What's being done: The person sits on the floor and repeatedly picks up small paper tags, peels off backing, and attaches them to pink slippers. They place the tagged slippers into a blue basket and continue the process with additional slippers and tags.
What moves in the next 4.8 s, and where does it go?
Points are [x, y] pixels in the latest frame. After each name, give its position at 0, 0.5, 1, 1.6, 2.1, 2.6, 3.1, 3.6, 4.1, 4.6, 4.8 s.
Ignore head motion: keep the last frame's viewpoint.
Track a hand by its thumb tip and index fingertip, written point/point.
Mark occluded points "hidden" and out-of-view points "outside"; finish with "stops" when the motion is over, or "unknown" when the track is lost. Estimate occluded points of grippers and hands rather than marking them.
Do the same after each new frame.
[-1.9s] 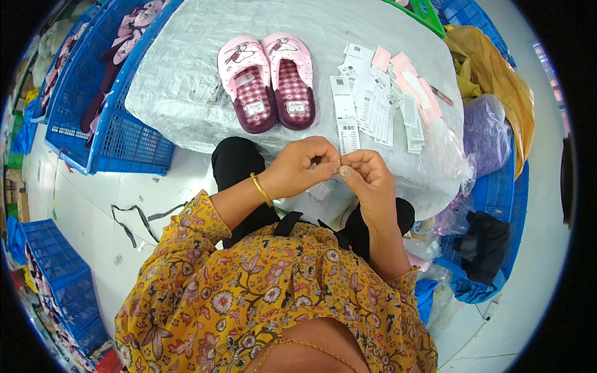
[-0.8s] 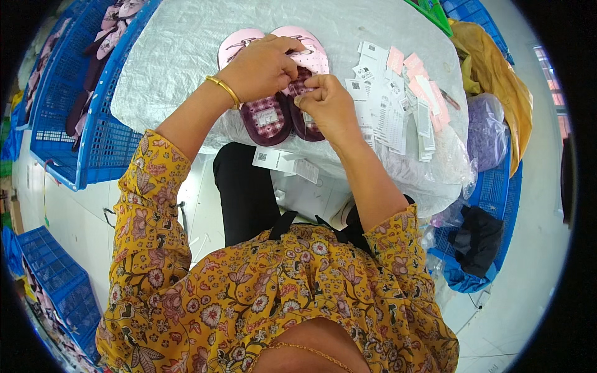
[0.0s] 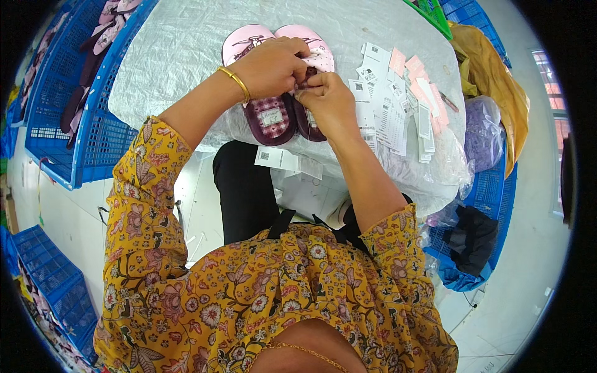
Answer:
bunch of paper tags on a string: [288, 161] [284, 169] [298, 173] [296, 176] [297, 173] [287, 168] [320, 153] [314, 149] [300, 157] stops
left hand: [292, 79]/[295, 79] [298, 64]/[305, 60] [266, 75]/[275, 72] [264, 82]/[279, 72] [272, 77]/[278, 71] [266, 48]/[258, 46] [278, 60]/[276, 55] [279, 43]/[283, 43] [282, 58]/[291, 57] [282, 87]/[286, 79] [280, 89]/[284, 81]
right hand: [299, 94]/[310, 84] [308, 80]/[309, 72] [293, 92]/[298, 80] [292, 93]/[299, 80] [287, 89]/[299, 77] [290, 175]/[298, 145] [330, 135]/[333, 120] [319, 119]/[316, 104] [308, 144]/[306, 131] [301, 141]/[300, 137] [301, 144]/[299, 139]

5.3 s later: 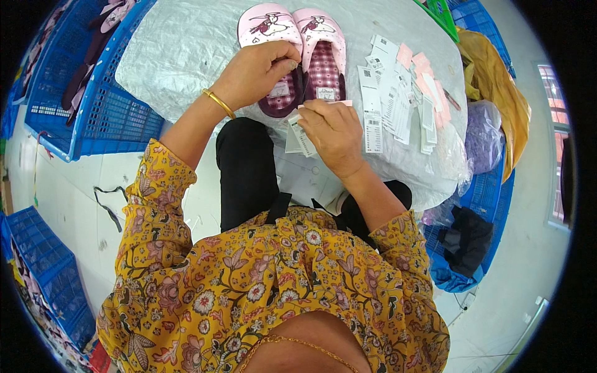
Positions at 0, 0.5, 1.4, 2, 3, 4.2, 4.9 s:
pair of pink slippers: [294, 58] [294, 58] [294, 58] [294, 58] [293, 42] outside hidden
bunch of paper tags on a string: [302, 133] [296, 122] [297, 109] [294, 110] [296, 110] hidden hidden
left hand: [292, 65]/[296, 58] [303, 54]/[306, 48] [316, 79]/[318, 75] [311, 79]/[316, 76] [299, 68]/[307, 63] outside outside
right hand: [308, 122]/[307, 115] [323, 102]/[327, 98] [321, 84]/[332, 73] [317, 85]/[326, 73] [319, 72]/[324, 65] outside [419, 112]/[419, 107]

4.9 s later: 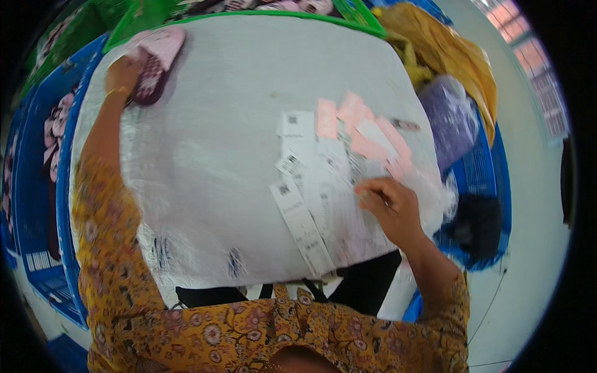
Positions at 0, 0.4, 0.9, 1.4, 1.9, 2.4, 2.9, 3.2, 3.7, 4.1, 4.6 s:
pair of pink slippers: [152, 62] [180, 213] [187, 218] [198, 231] [191, 222] stops
pink paper tag: [326, 118] [326, 118] [316, 110] [349, 92] [385, 211] [413, 209] [411, 208] [405, 201] [409, 205] [406, 201] [416, 246]
thin tag string: hidden hidden hidden hidden hidden hidden [393, 263] [389, 280] [405, 286] [376, 350] [423, 271]
left hand: [139, 60]/[131, 65] [163, 217]/[152, 226] [176, 260]/[164, 251] [202, 269]/[189, 257] [389, 205]/[378, 200] [421, 190]/[410, 196] [417, 193]/[411, 191] [411, 190]/[404, 186] [414, 192]/[407, 193] [410, 187]/[401, 188] [416, 236]/[409, 234]
right hand: [362, 197]/[361, 190] [374, 172]/[376, 158] [321, 120]/[317, 83] [355, 88]/[356, 76] [431, 217]/[435, 204] [394, 239]/[396, 235] [395, 260]/[399, 259] [391, 277]/[395, 274] [406, 288]/[409, 284] [385, 335]/[389, 335] [428, 268]/[434, 252]

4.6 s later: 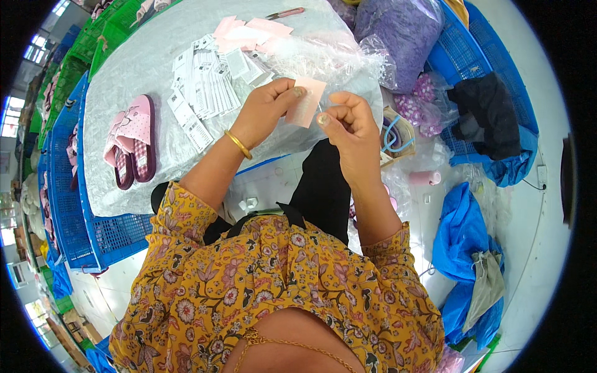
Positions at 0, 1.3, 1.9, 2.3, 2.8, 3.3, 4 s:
pink paper tag: [305, 102] [307, 126] [302, 149] hidden hidden hidden hidden
thin tag string: [321, 126] [320, 178] [322, 187] [311, 200] [290, 179] [272, 161] hidden
long white barcode tag: [190, 122] [190, 122] [190, 122] [190, 122] [190, 122] [169, 126] [171, 172]
left hand: [299, 91]/[303, 96] [298, 122]/[303, 118] [296, 149]/[301, 140] [284, 166]/[287, 166] [280, 167]/[281, 165] [206, 152]/[201, 130] [207, 188]/[199, 167]
right hand: [320, 118]/[330, 101] [318, 125]/[321, 107] [310, 147]/[314, 137] [291, 176]/[295, 167] [287, 170]/[291, 161] [273, 164]/[272, 155] [225, 157]/[225, 152]

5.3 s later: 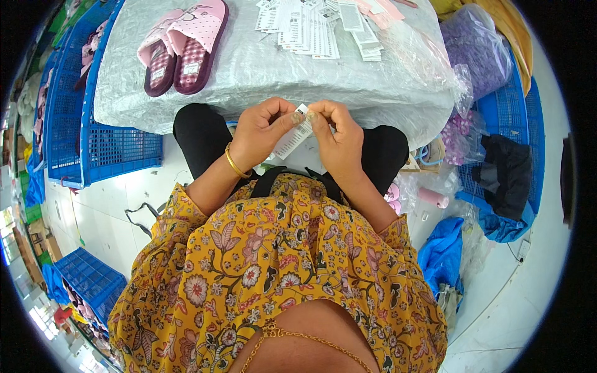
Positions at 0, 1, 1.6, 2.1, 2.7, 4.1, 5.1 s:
thin tag string: [309, 117] [300, 129] [309, 125] [325, 124] [331, 122] [342, 99] hidden
long white barcode tag: [293, 135] [296, 134] [312, 147] [334, 159] hidden hidden hidden
short white paper tag: [351, 17] [351, 17] [351, 17] [344, 20] [331, 12] [348, 124] [315, 112]
left hand: [298, 119]/[297, 117] [291, 124]/[291, 127] [305, 117]/[301, 115] [344, 13]/[324, 17] [331, 4]/[319, 13] [338, 91]/[339, 90] [266, 13]/[256, 13]
right hand: [312, 116]/[315, 109] [305, 131]/[308, 124] [312, 130]/[317, 127] [328, 127]/[329, 124] [335, 125]/[337, 120] [343, 101]/[346, 96] [332, 103]/[332, 97]

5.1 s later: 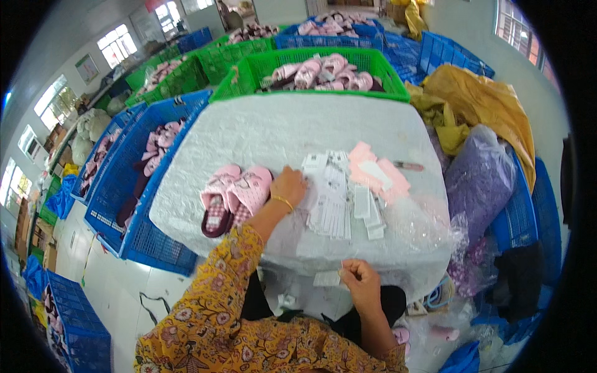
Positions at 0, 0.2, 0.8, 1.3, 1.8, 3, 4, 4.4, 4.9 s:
pair of pink slippers: [235, 198] [235, 198] [235, 198] [235, 198] [235, 198] [258, 210] [260, 210] [261, 209] [252, 210]
thin tag string: hidden hidden [338, 266] [334, 262] [327, 276] [279, 245] [284, 267] [284, 267] [272, 262]
short white paper tag: [327, 278] [326, 279] [329, 274] [339, 282] [314, 280] [263, 253] [271, 250] [273, 250] [266, 239]
small white QR code tag: [304, 179] [307, 180] [338, 236] [342, 247] [327, 263] hidden hidden hidden hidden
left hand: [305, 182]/[298, 180] [304, 177]/[296, 177] [326, 238]/[326, 232] [330, 250]/[331, 243] [320, 261]/[324, 259] [253, 200]/[261, 196] [264, 208]/[270, 207] [268, 208]/[272, 204] [254, 197]/[258, 191]
right hand: [342, 271]/[344, 266] [339, 268]/[341, 263] [338, 256]/[350, 235] [334, 259]/[343, 242] [326, 266]/[332, 256] [278, 236]/[280, 234] [274, 221]/[280, 213] [274, 217]/[280, 208] [270, 206]/[273, 199]

